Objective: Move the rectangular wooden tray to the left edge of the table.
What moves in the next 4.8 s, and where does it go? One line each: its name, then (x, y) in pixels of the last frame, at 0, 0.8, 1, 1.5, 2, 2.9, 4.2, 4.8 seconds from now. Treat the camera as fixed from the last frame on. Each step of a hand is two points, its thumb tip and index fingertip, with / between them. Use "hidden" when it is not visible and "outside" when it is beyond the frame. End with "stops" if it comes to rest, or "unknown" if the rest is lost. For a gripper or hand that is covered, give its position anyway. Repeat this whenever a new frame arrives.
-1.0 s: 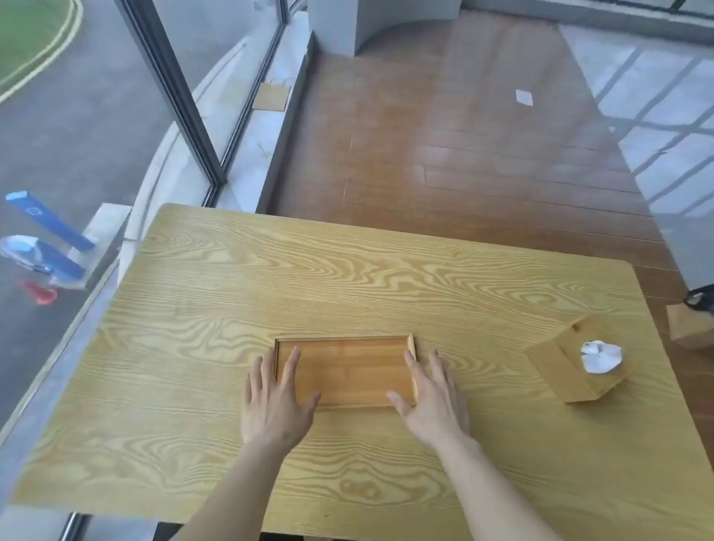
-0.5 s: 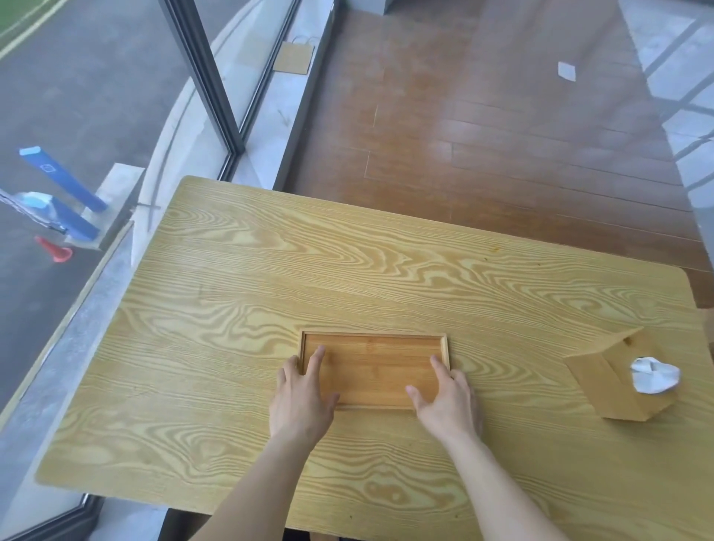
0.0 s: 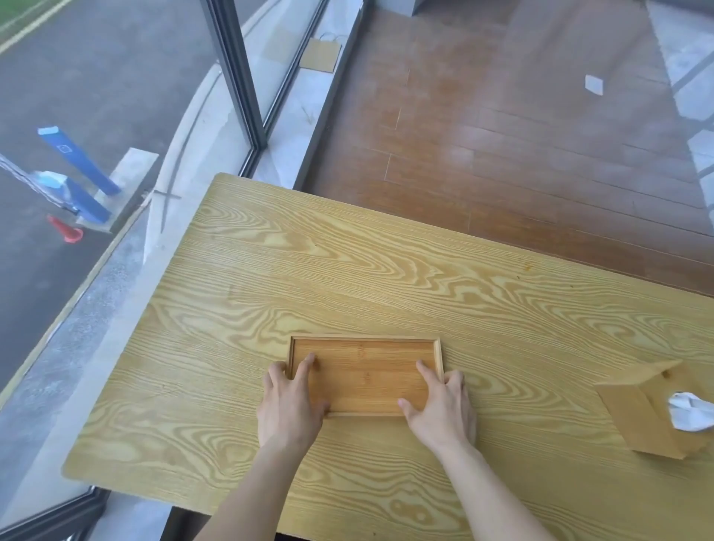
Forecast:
rectangular wooden tray: (365, 376) (213, 337) (192, 335) (177, 331) (181, 324) (173, 318) (186, 320) (186, 320)
left hand: (329, 400)/(309, 351) (184, 392)/(154, 367) (176, 394)/(145, 374) (176, 389)/(140, 372) (193, 369)/(166, 343) (184, 359)/(157, 335) (193, 346)/(155, 318) (282, 308)/(251, 256)
right hand: (399, 399)/(422, 358) (245, 319)/(260, 283) (213, 310)/(226, 276) (208, 334)/(209, 291) (214, 336)/(216, 307) (205, 321)/(206, 299) (218, 332)/(240, 280) (329, 332)/(370, 281)

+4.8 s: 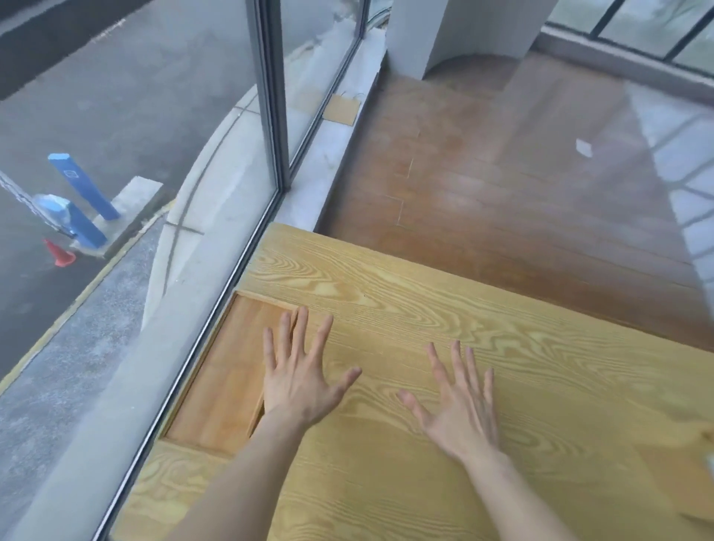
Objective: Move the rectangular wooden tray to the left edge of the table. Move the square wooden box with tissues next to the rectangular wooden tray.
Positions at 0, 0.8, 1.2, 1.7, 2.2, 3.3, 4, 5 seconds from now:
square wooden tissue box: (686, 480) (686, 480) (686, 480) (674, 467) (616, 429) (319, 272) (289, 252) (286, 236)
left hand: (359, 364)/(326, 310) outside/(672, 388) outside/(669, 427) outside/(661, 451) (645, 439)/(623, 417) (291, 263)/(294, 242) (255, 238)/(261, 224) (252, 219)/(255, 209)
right hand: (403, 390)/(438, 339) outside outside outside (686, 455)/(678, 446) (335, 283)/(347, 274) (305, 258)/(317, 251) (302, 241)/(314, 236)

